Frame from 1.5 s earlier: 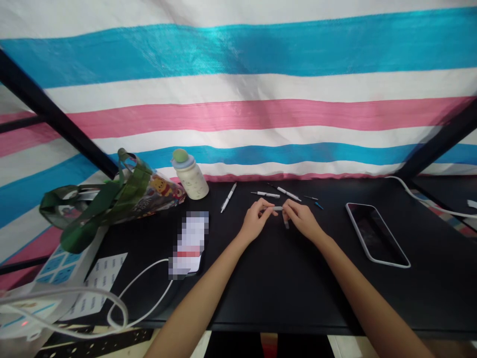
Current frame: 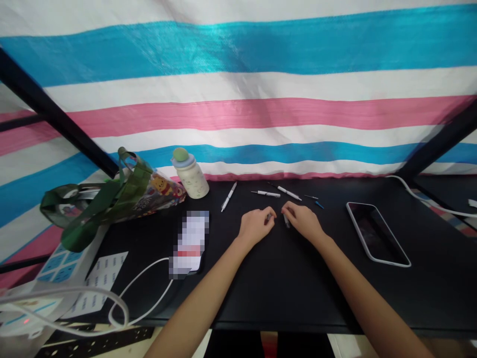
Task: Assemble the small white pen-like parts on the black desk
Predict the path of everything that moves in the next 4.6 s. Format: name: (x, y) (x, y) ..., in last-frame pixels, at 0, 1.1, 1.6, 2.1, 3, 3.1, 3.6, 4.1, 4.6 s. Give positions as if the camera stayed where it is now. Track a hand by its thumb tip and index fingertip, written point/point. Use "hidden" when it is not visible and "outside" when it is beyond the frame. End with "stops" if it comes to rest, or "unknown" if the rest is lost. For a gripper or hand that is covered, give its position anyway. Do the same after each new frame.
translucent grey pen grip section: (268, 219) (274, 208) (277, 207) (275, 205) (274, 206) stops
left hand: (272, 219)/(275, 219) (273, 212)/(276, 208) (274, 208)/(274, 208) (270, 205)/(272, 207) (271, 205)/(269, 210) (269, 204)/(268, 212) (268, 203)/(265, 216) (268, 203)/(266, 215) (264, 202)/(265, 215)

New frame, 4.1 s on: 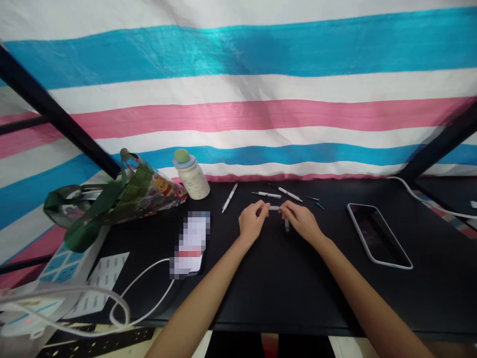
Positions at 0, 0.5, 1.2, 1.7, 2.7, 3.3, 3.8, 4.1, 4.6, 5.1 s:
translucent grey pen grip section: (274, 208) (272, 207) (273, 208) (273, 208) (272, 207) (273, 208) (274, 209) (276, 209) (279, 212) (269, 219)
left hand: (269, 204)/(267, 216) (265, 203)/(266, 216) (267, 205)/(267, 215) (268, 205)/(268, 217) (266, 204)/(268, 215) (267, 205)/(269, 214) (268, 205)/(270, 215) (270, 206)/(271, 216) (280, 217)/(278, 219) (273, 221)/(276, 219)

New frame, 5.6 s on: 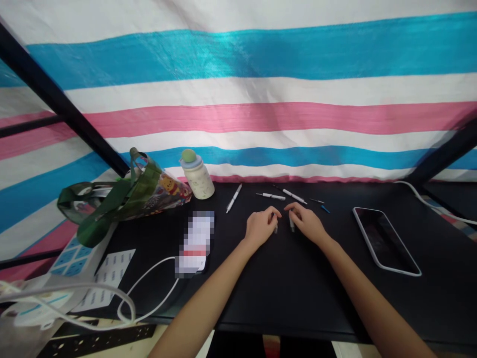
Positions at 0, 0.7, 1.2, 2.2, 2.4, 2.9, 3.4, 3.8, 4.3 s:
translucent grey pen grip section: (276, 226) (283, 209) (280, 210) (281, 210) (280, 210) (282, 210) (280, 209) stops
left hand: (276, 217)/(280, 218) (277, 210)/(281, 209) (275, 208)/(277, 211) (275, 207)/(278, 208) (275, 206)/(278, 208) (278, 207)/(278, 214) (275, 206)/(277, 210) (274, 205)/(275, 209) (273, 203)/(274, 207)

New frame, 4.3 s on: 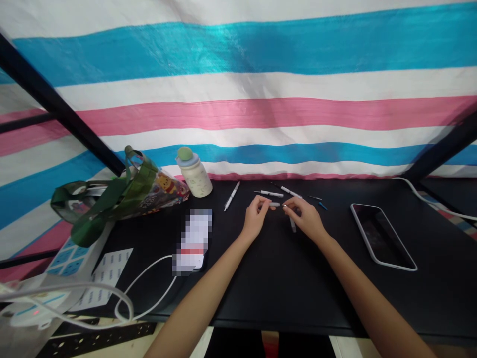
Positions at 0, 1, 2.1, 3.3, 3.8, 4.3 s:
translucent grey pen grip section: (275, 205) (277, 207) (278, 207) (278, 212) (279, 213) (279, 217)
left hand: (270, 201)/(271, 205) (273, 204)/(275, 206) (272, 205)/(274, 204) (277, 215)/(279, 212) (279, 214)/(279, 214) (281, 219)/(279, 217)
right hand: (285, 209)/(284, 207) (284, 210)/(283, 211) (284, 210)/(284, 211) (285, 208)/(290, 221) stops

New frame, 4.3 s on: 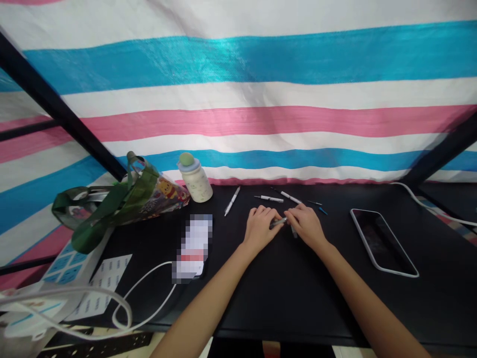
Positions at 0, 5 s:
translucent grey pen grip section: (279, 222) (289, 228)
right hand: (286, 213)/(289, 223) (364, 258)/(350, 240)

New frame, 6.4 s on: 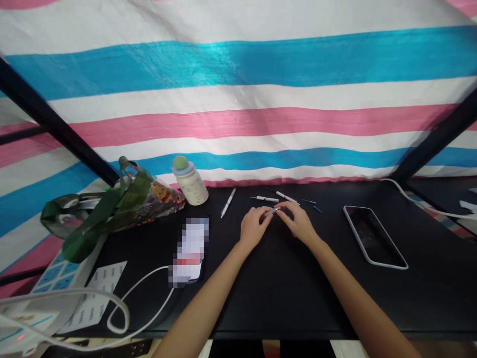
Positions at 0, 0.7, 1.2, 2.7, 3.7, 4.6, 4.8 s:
right hand: (279, 212)/(276, 208) (277, 213)/(278, 217) (279, 211)/(278, 219) (278, 215)/(279, 213) (278, 215)/(278, 215) (279, 213)/(280, 224) (279, 213)/(280, 217)

